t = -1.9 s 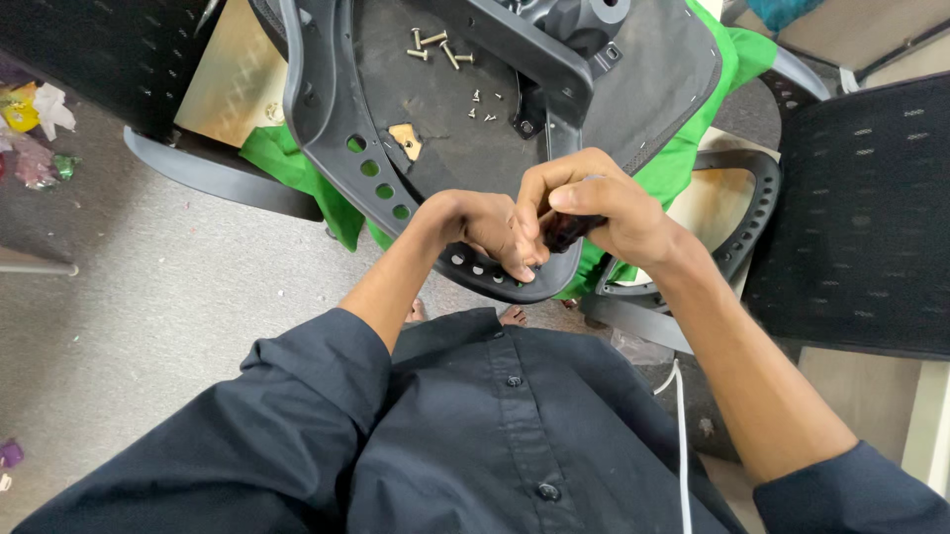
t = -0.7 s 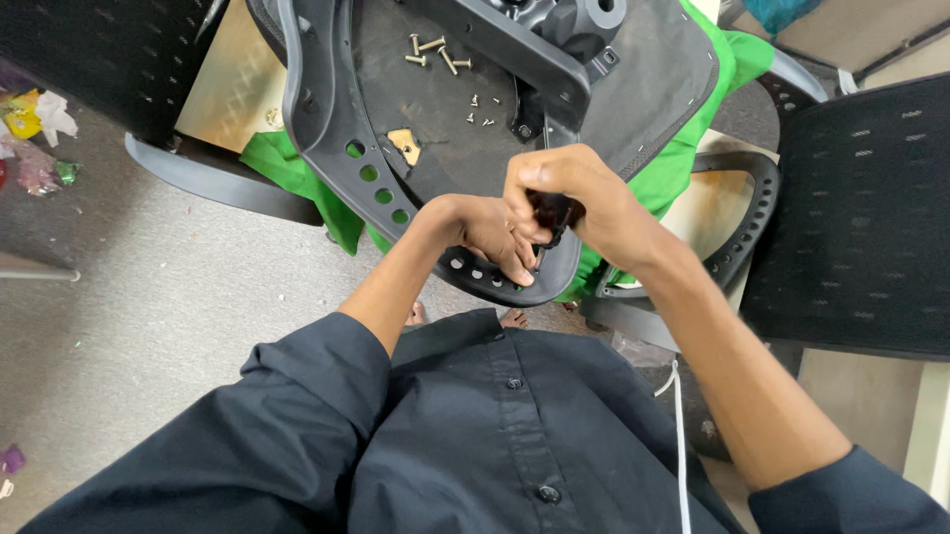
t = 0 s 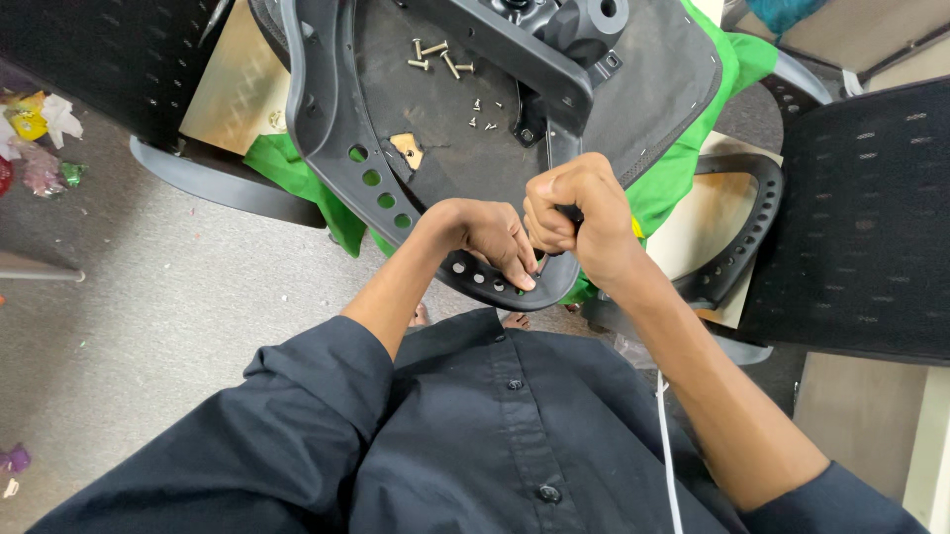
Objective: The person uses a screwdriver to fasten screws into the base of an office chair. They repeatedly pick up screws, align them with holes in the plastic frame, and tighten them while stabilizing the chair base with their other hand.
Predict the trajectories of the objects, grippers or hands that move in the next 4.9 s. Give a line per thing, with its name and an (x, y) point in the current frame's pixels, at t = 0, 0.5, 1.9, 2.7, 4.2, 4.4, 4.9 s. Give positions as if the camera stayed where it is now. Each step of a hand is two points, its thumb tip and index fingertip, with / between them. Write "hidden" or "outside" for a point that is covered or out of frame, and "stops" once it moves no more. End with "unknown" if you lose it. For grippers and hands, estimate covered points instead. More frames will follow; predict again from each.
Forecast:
red and black screwdriver: (564, 223) (560, 234) (559, 222) (563, 218) (628, 196) (643, 199) (648, 208)
chair seat base with perforated plastic frame: (401, 202) (403, 206) (400, 199) (399, 197) (403, 196) (400, 195) (403, 167)
left hand: (527, 289)/(532, 274) (525, 290)/(531, 274) (527, 284)/(533, 268) (527, 282)/(533, 265) (533, 285)/(533, 259) (537, 303)/(516, 263) (482, 262)/(441, 230)
right hand: (554, 187)/(580, 231) (571, 176)/(562, 215) (551, 177)/(571, 240) (584, 159)/(551, 196) (700, 129)/(664, 165) (677, 148)/(678, 173) (659, 155)/(665, 185)

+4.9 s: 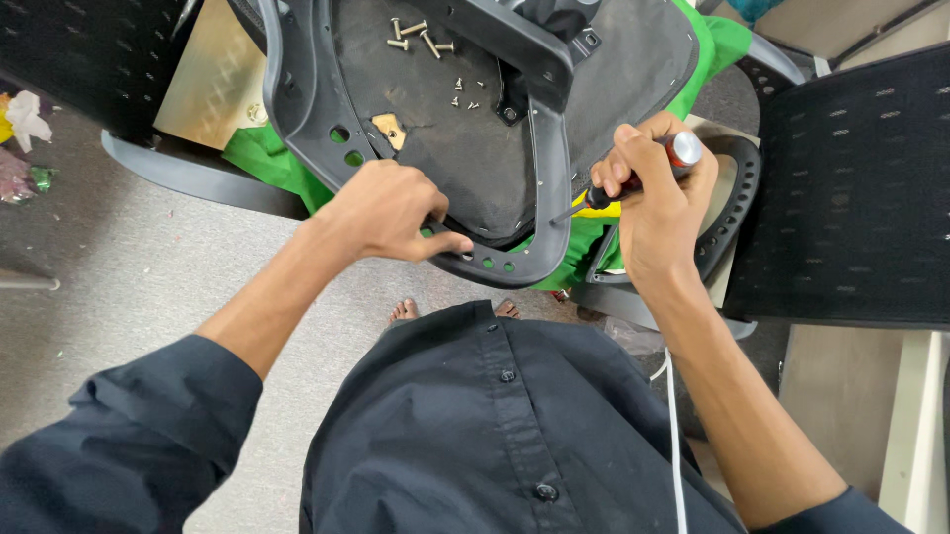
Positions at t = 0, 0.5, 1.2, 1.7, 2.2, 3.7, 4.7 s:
red and black screwdriver: (620, 187) (619, 188) (613, 187) (603, 205) (596, 201) (593, 156) (583, 162)
chair seat base with perforated plastic frame: (380, 160) (381, 155) (437, 193) stops
small silver screw: (454, 101) (454, 101) hidden hidden (479, 92) (463, 181) (441, 178)
left hand: (463, 251)/(421, 223) (459, 223)/(420, 215) (476, 115)/(478, 101) (484, 100)/(485, 96) (492, 90)/(486, 96) (452, 185)/(457, 168) (441, 181)/(452, 167)
right hand: (628, 134)/(636, 163) (623, 135)/(629, 168) (612, 138)/(616, 169) (606, 157)/(609, 184) (627, 158)/(627, 172) (666, 129)/(654, 113) (612, 163)/(652, 128)

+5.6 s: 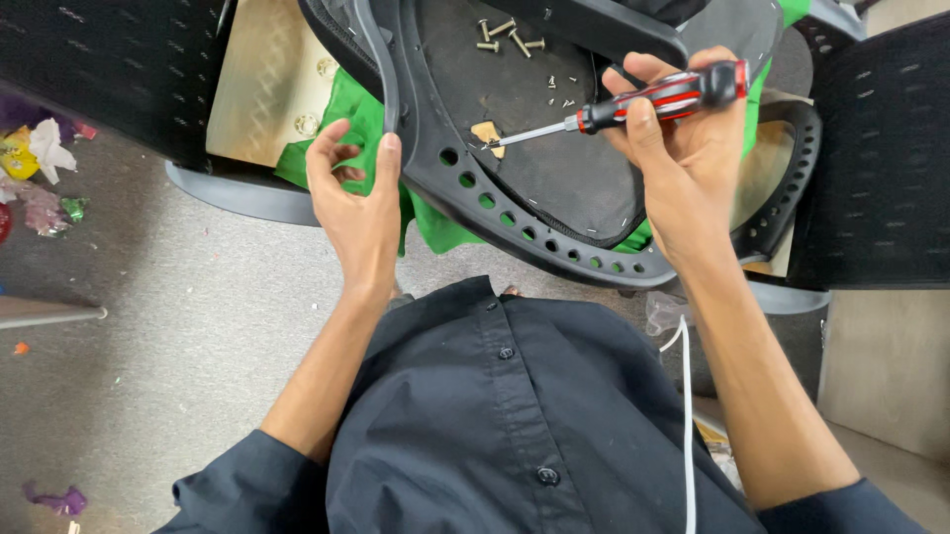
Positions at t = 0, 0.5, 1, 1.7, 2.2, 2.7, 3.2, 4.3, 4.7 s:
red and black screwdriver: (617, 111) (561, 97) (539, 102) (535, 93) (551, 83) (548, 82) (553, 81) (560, 78) (550, 83)
small silver screw: (487, 145) (459, 153) (451, 161) stops
left hand: (391, 140)/(348, 124) (445, 178)/(453, 178) (452, 188)/(455, 180) (454, 190)/(453, 184) (454, 191)/(456, 186) (455, 191)/(454, 184) (447, 175)/(434, 163) (456, 165)/(361, 117) (453, 178)/(382, 135)
right hand: (636, 111)/(691, 68) (548, 100)/(601, 45) (528, 113)/(566, 60) (517, 105)/(559, 47) (537, 75)/(583, 34) (532, 78)/(577, 32) (533, 77)/(582, 31) (554, 67)/(599, 23) (534, 78)/(583, 33)

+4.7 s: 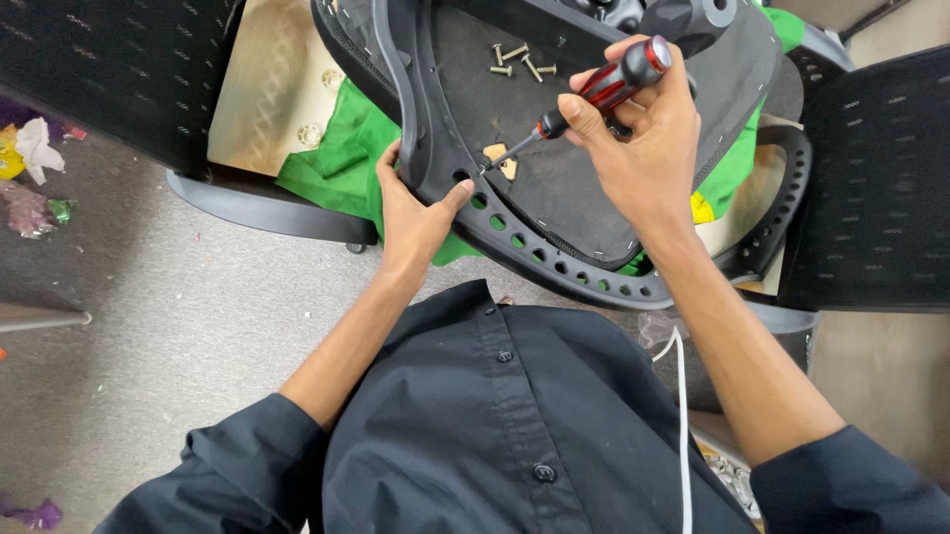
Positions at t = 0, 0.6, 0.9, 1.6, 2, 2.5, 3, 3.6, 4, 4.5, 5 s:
red and black screwdriver: (579, 104) (553, 107) (555, 108) (534, 100) (487, 93) (520, 87) (526, 86) (529, 94) (516, 95) (519, 100) (522, 88)
left hand: (472, 188)/(405, 143) (469, 187)/(406, 143) (469, 188)/(408, 143) (469, 186)/(406, 142) (469, 188)/(409, 143) (468, 186)/(409, 141) (467, 187)/(416, 149) (463, 181)/(464, 181) (462, 183)/(457, 178) stops
right hand: (564, 99)/(613, 59) (526, 119)/(568, 61) (527, 120)/(571, 64) (500, 122)/(543, 62) (453, 127)/(485, 49) (475, 119)/(519, 64) (502, 120)/(506, 75) (505, 129)/(502, 78) (484, 133)/(513, 95) (508, 135)/(495, 93) (484, 127)/(501, 85)

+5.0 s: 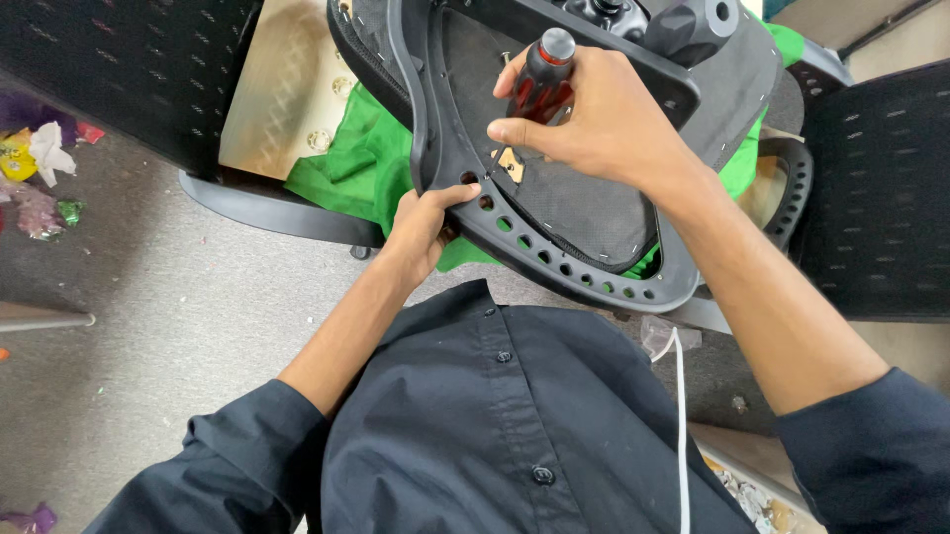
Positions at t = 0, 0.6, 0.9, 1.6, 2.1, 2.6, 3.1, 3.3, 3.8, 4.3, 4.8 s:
red and black screwdriver: (530, 96) (513, 103) (514, 102) (519, 93) (515, 96) (511, 99) (514, 92) (516, 92) (533, 91) (525, 78) (523, 97)
right hand: (493, 133)/(510, 94) (478, 143)/(509, 112) (502, 143)/(494, 105) (505, 132)/(495, 76) (486, 135)/(506, 91) (493, 140)/(507, 100) (500, 130)/(498, 88) (499, 130)/(507, 94) (495, 115)/(544, 110) (519, 110)/(517, 74) (525, 109)/(551, 108)

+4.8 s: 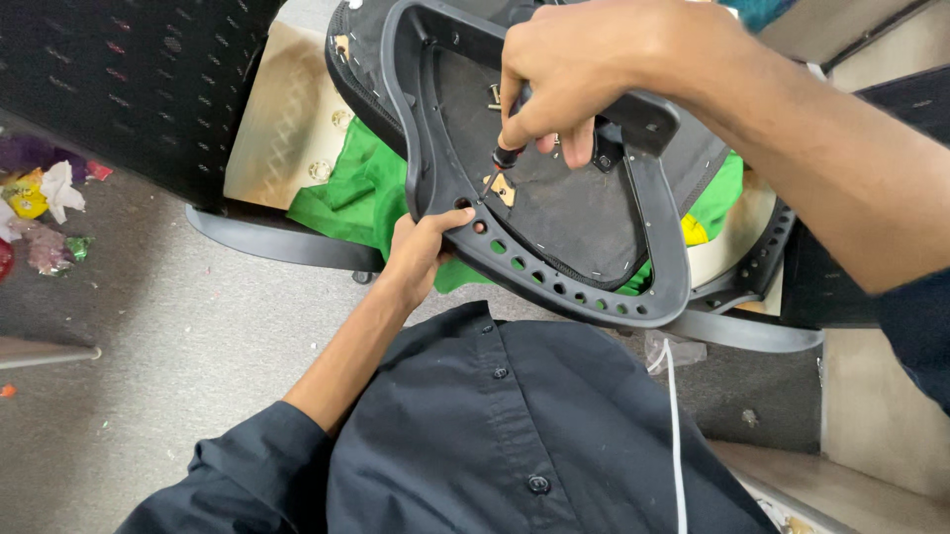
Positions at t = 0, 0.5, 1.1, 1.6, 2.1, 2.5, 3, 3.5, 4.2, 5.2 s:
red and black screwdriver: (512, 131) (511, 124) (490, 150) (493, 130) (492, 148) (506, 127) (496, 132) (505, 133) (516, 127) (504, 121)
right hand: (515, 142)/(540, 138) (518, 157)/(486, 121) (500, 137)/(510, 136) (514, 137)/(479, 128) (481, 138)/(506, 122) (526, 153)/(491, 127) (497, 132)/(536, 136) (522, 158)/(490, 135) (512, 154)/(512, 119) (486, 155)/(460, 109)

